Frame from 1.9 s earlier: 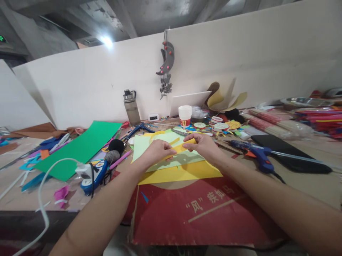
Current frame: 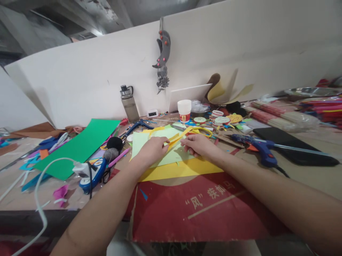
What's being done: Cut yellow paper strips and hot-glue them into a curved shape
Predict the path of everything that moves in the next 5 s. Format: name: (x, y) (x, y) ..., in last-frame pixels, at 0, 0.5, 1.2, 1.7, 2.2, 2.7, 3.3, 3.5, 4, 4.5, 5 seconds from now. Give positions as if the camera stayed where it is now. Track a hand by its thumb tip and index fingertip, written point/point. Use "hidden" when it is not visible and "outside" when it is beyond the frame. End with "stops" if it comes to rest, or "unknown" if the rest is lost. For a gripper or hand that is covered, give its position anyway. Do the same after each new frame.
long yellow paper strip: (176, 141) (171, 145) (170, 146) (170, 146) (170, 148) (169, 148) (168, 148) (169, 147) (168, 147) (171, 148) (175, 147)
left hand: (168, 145)/(170, 144) (166, 152)/(166, 152) (166, 151)/(167, 151) stops
right hand: (180, 140)/(184, 146) (174, 154)/(172, 146) (173, 156)/(171, 145) (173, 154)/(171, 144) (174, 154)/(173, 143) (173, 156)/(170, 145) (173, 156)/(169, 145) (173, 155)/(170, 142) (173, 157)/(168, 146) (176, 152)/(173, 146) (180, 148)/(186, 151)

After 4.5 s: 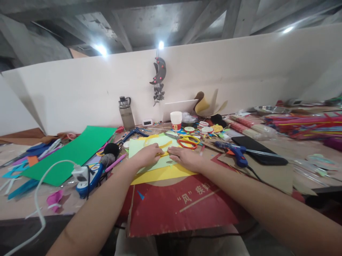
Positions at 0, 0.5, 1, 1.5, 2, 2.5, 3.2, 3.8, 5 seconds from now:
right hand: (170, 157)/(167, 152) (173, 154)/(178, 156) (173, 155)/(176, 155) (173, 155)/(172, 152) (170, 159)/(167, 151) (173, 156)/(173, 149) (172, 157)/(169, 149) stops

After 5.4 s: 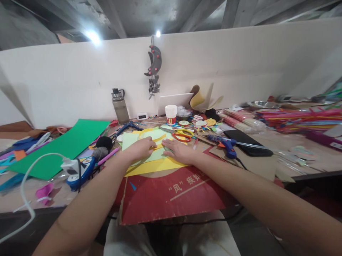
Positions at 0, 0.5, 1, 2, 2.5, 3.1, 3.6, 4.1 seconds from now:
left hand: (153, 150)/(158, 149) (154, 150)/(158, 149) (153, 151)/(157, 149) (147, 149)/(151, 148) stops

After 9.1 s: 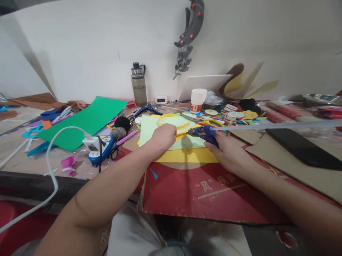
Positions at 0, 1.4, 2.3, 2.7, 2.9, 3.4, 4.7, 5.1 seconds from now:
blue hot glue gun: (206, 134) (196, 145) (199, 146) (199, 145) (198, 146) (193, 146) (203, 142) (204, 141)
right hand: (207, 141)/(207, 139) (200, 150)/(196, 144) (205, 151)/(200, 146) (205, 151)/(201, 146) (203, 151)/(199, 146) (197, 150)/(194, 145) (204, 148)/(201, 146) (204, 147)/(205, 148)

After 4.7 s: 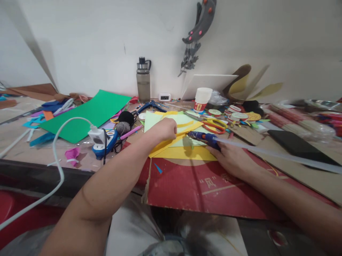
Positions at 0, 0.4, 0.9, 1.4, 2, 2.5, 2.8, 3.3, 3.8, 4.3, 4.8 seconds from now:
blue hot glue gun: (207, 139) (208, 139) (206, 141) (204, 139) (203, 143) (205, 140) (205, 138) (199, 138) (203, 138) (208, 138) (211, 134)
right hand: (208, 146)/(205, 143) (208, 145)/(209, 146) (207, 147)/(206, 147) (203, 145)/(201, 143) (204, 147)/(203, 149) (205, 146)/(209, 151) (203, 145)/(205, 148) (199, 143)/(200, 146) (201, 145)/(205, 149) (206, 145)/(210, 149) (209, 142)/(211, 145)

